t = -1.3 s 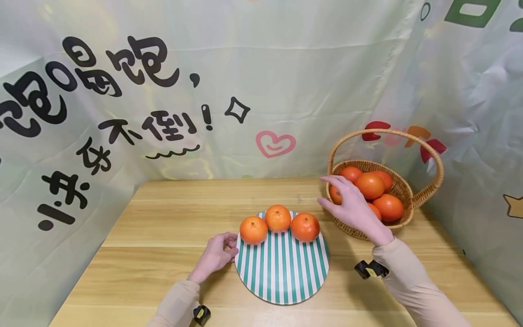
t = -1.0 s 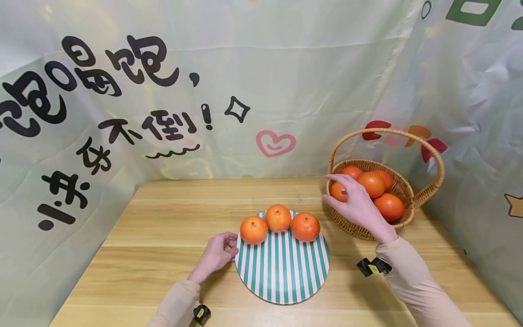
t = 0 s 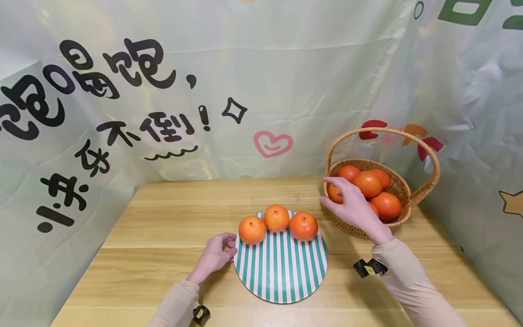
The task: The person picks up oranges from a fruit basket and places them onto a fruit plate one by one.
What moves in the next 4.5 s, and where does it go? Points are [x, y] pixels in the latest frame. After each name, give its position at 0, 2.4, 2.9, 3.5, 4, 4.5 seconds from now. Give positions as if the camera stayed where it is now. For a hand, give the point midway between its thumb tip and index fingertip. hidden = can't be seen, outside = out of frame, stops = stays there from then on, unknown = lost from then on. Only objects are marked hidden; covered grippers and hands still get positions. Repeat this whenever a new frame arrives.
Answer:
large light orange: [368, 183] hidden hidden [352, 179] [339, 210] [325, 226]

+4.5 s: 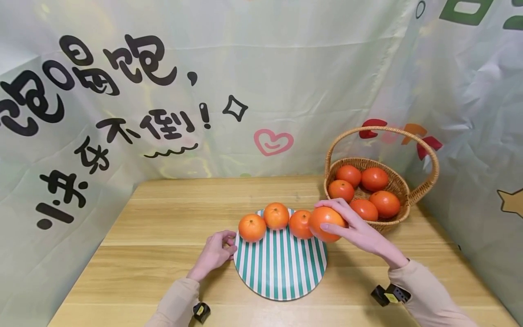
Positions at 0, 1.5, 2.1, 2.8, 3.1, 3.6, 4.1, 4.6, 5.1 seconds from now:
large light orange: [326, 224] [261, 256] [259, 259] [255, 254] stops
right hand: [324, 218] [257, 263] [258, 260] [258, 256] [256, 257] [260, 257] [270, 245] [287, 229] [296, 226]

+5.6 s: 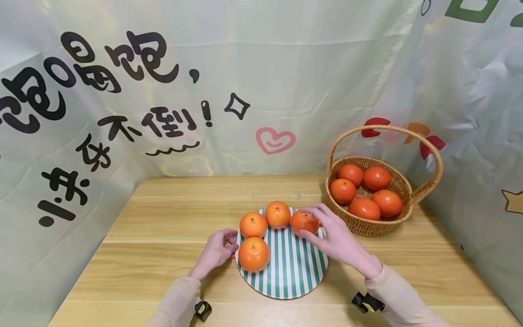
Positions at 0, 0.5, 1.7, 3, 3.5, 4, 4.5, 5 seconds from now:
large deep-colored orange: [364, 210] [364, 210] [364, 210] [363, 208] [362, 202] [355, 198] [346, 199] [340, 205]
right hand: [304, 224] [306, 228] [345, 200] [358, 206] [360, 195] [357, 191] [349, 195] [341, 198]

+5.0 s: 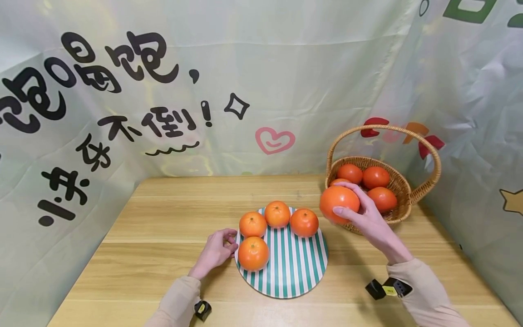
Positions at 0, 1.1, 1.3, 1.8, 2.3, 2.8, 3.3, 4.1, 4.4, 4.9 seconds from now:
large deep-colored orange: [339, 204] [318, 217] [314, 221] [307, 229] [298, 239] [291, 249] [289, 258] stops
right hand: [340, 198] [319, 215] [317, 220] [306, 228] [298, 239] [292, 250] [289, 259] [287, 264] stops

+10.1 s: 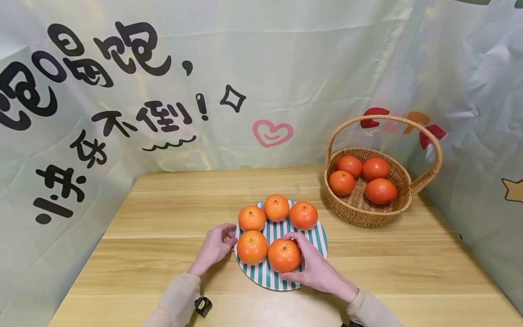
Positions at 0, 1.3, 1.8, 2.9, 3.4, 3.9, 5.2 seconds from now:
right hand: [285, 260] [306, 232] [334, 193] unknown

